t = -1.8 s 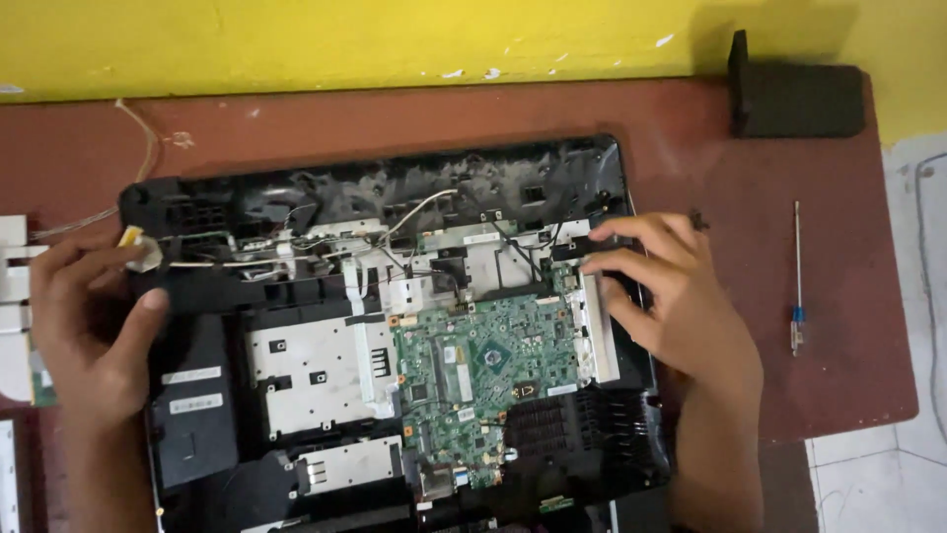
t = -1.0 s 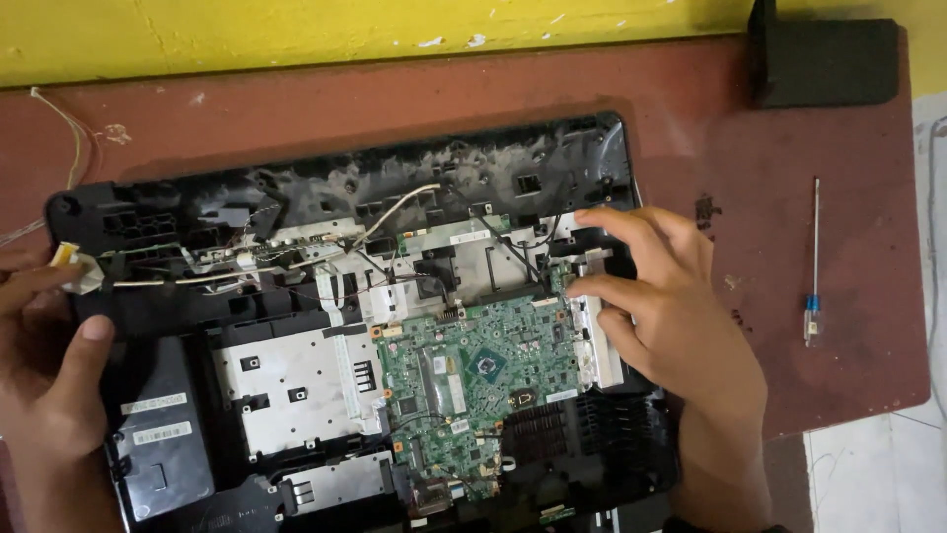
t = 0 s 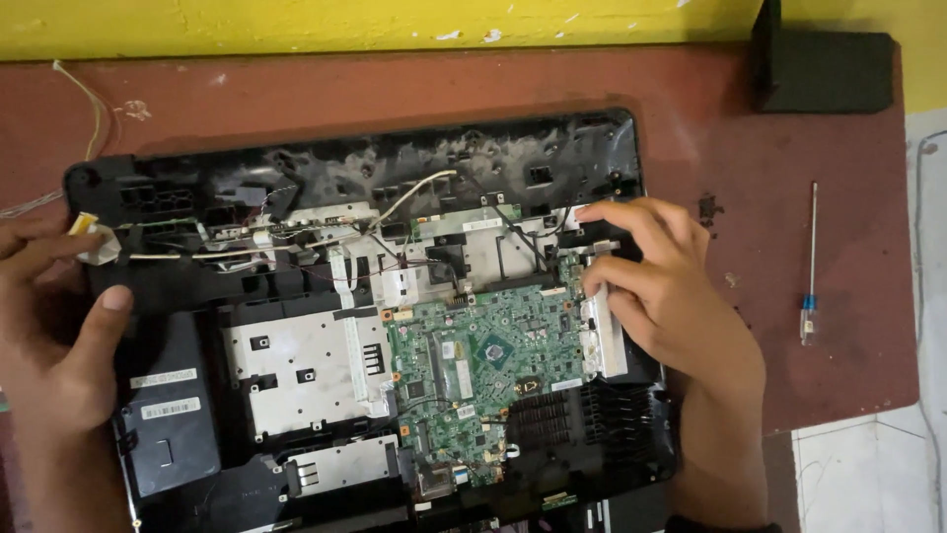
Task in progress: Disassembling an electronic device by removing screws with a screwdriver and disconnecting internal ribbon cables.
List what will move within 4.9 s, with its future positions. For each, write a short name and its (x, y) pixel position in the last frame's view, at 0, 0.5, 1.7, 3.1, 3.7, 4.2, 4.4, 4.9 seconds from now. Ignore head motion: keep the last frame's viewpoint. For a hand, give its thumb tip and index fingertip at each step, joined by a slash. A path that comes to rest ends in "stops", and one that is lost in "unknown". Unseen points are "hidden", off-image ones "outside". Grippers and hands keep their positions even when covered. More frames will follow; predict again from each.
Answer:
right hand: (621, 282)/(596, 299) (604, 281)/(598, 318) (588, 309)/(592, 313) (588, 300)/(594, 307) (598, 302)/(595, 310) (598, 302)/(601, 302) (596, 313)/(588, 309) (620, 312)/(594, 303)

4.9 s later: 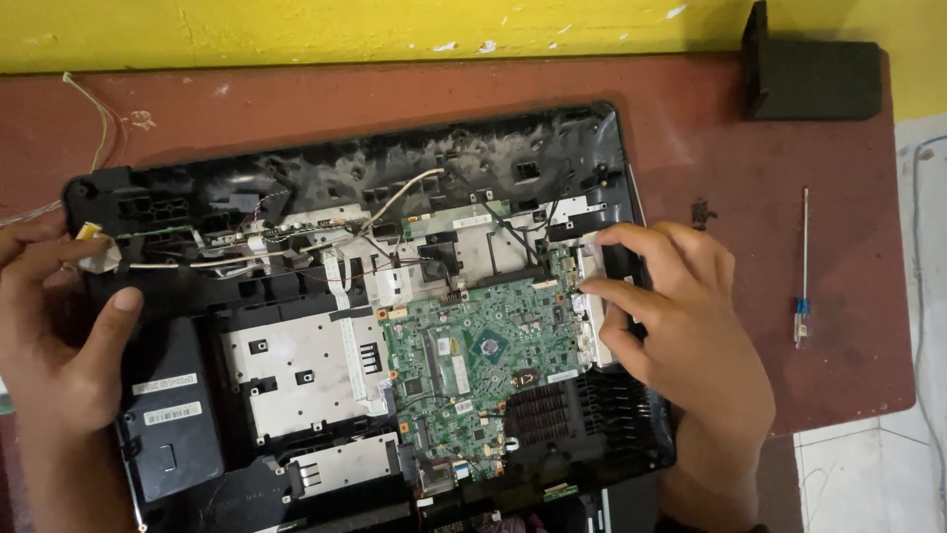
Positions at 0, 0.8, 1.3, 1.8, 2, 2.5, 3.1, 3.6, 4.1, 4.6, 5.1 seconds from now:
display cable with yellow-tabbed connector: (99, 250) (105, 255) (99, 252) (71, 261) (67, 262) (51, 272) (54, 269) (46, 269) (73, 256) stops
left hand: (129, 290)/(91, 244) (138, 290)/(101, 250) (133, 287)/(96, 250) (116, 287)/(66, 253) (104, 293)/(50, 258) (88, 303)/(36, 271) (75, 307)/(24, 275) (41, 316)/(27, 278) (92, 295)/(69, 271) (92, 299)/(77, 261) (84, 292)/(55, 263)
right hand: (616, 306)/(589, 297) (582, 291)/(592, 274) (586, 303)/(586, 296) (578, 299)/(586, 277) (583, 299)/(581, 272) (583, 305)/(588, 283) (583, 398)/(597, 359) (600, 444)/(614, 412) (652, 452)/(649, 447) (648, 454)/(650, 452) (689, 462)/(724, 476)

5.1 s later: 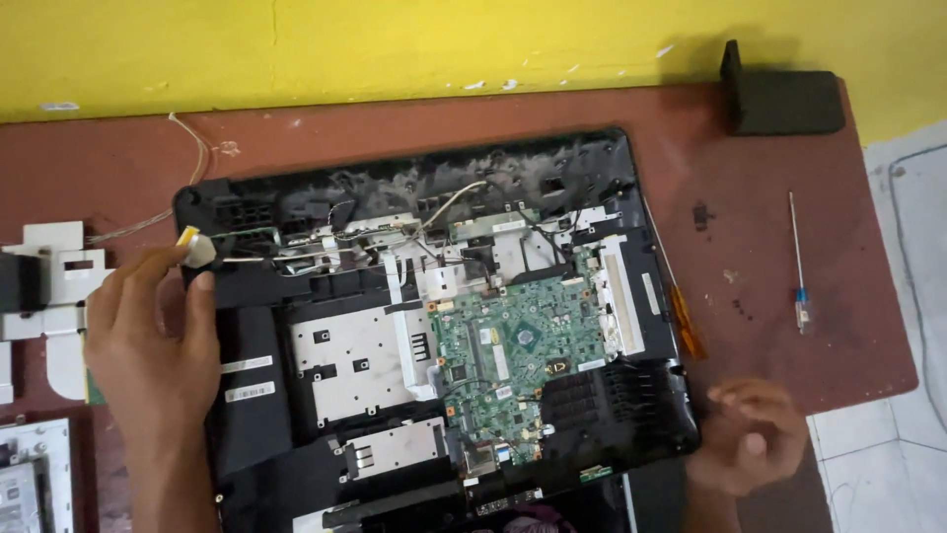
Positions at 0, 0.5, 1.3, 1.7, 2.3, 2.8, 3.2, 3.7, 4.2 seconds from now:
display cable with yellow-tabbed connector: (197, 249) (191, 249) (193, 249) (196, 251) (180, 261) (184, 272) (189, 276) (197, 278) (196, 274)
left hand: (196, 278)/(178, 252) (197, 273)/(175, 253) (202, 275)/(178, 256) (192, 279)/(177, 258) (162, 274)/(152, 272) (158, 283)/(156, 260) (178, 287)/(154, 273) (180, 290)/(165, 293) (188, 285)/(148, 270)
right hand: (713, 434)/(747, 435) (743, 428)/(724, 407) (743, 409)/(717, 405) (744, 408)/(720, 407) (745, 402)/(716, 403) (744, 395)/(720, 396) (744, 393)/(717, 393) stops

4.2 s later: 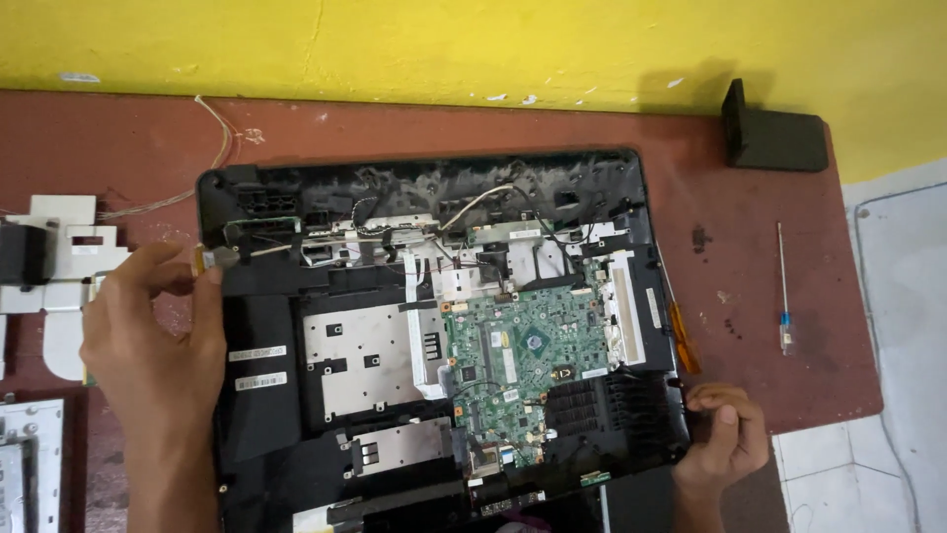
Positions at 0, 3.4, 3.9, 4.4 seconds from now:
display cable with yellow-tabbed connector: (212, 258) (244, 244) stops
silver coin cell battery: hidden (218, 495) (461, 509) (525, 467)
left hand: (206, 268)/(170, 249) (203, 515)/(231, 465) (458, 509)/(458, 488) (513, 485)/(512, 462)
right hand: (729, 405)/(706, 404) (640, 430)/(614, 388) (474, 531)/(468, 505) (537, 473)/(533, 453)

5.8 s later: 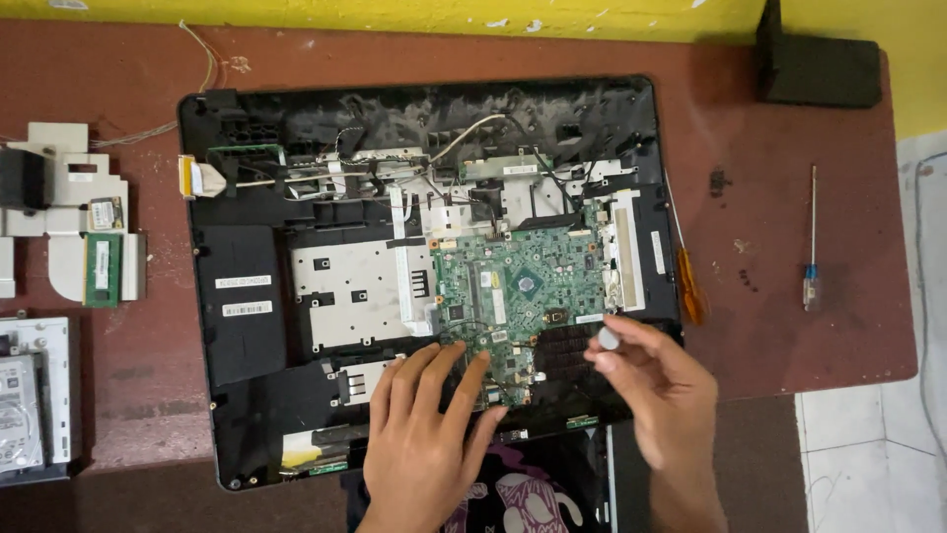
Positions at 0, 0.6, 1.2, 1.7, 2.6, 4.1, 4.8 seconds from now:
silver coin cell battery: (608, 339) (559, 315) stops
right hand: (599, 364)/(605, 325) (549, 334)/(562, 311) (557, 330)/(558, 305) (557, 323)/(558, 312) (551, 332)/(562, 323) (567, 331)/(555, 311) (559, 328)/(551, 308)

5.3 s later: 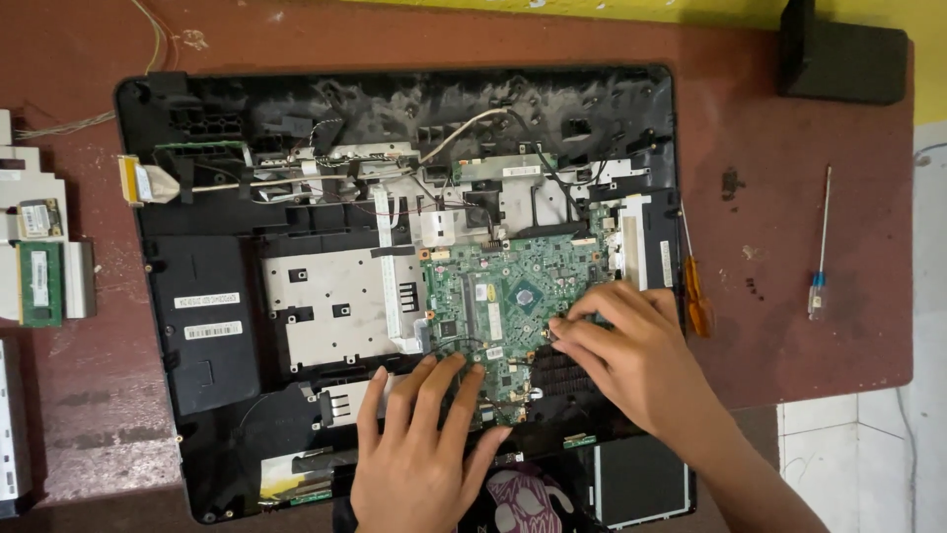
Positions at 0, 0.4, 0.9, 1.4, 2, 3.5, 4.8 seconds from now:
right hand: (556, 344)/(561, 340) (554, 342)/(566, 345) (554, 351)/(558, 335) (559, 353)/(554, 336) (556, 348)/(550, 328) (582, 364)/(556, 344) (545, 358)/(550, 322)

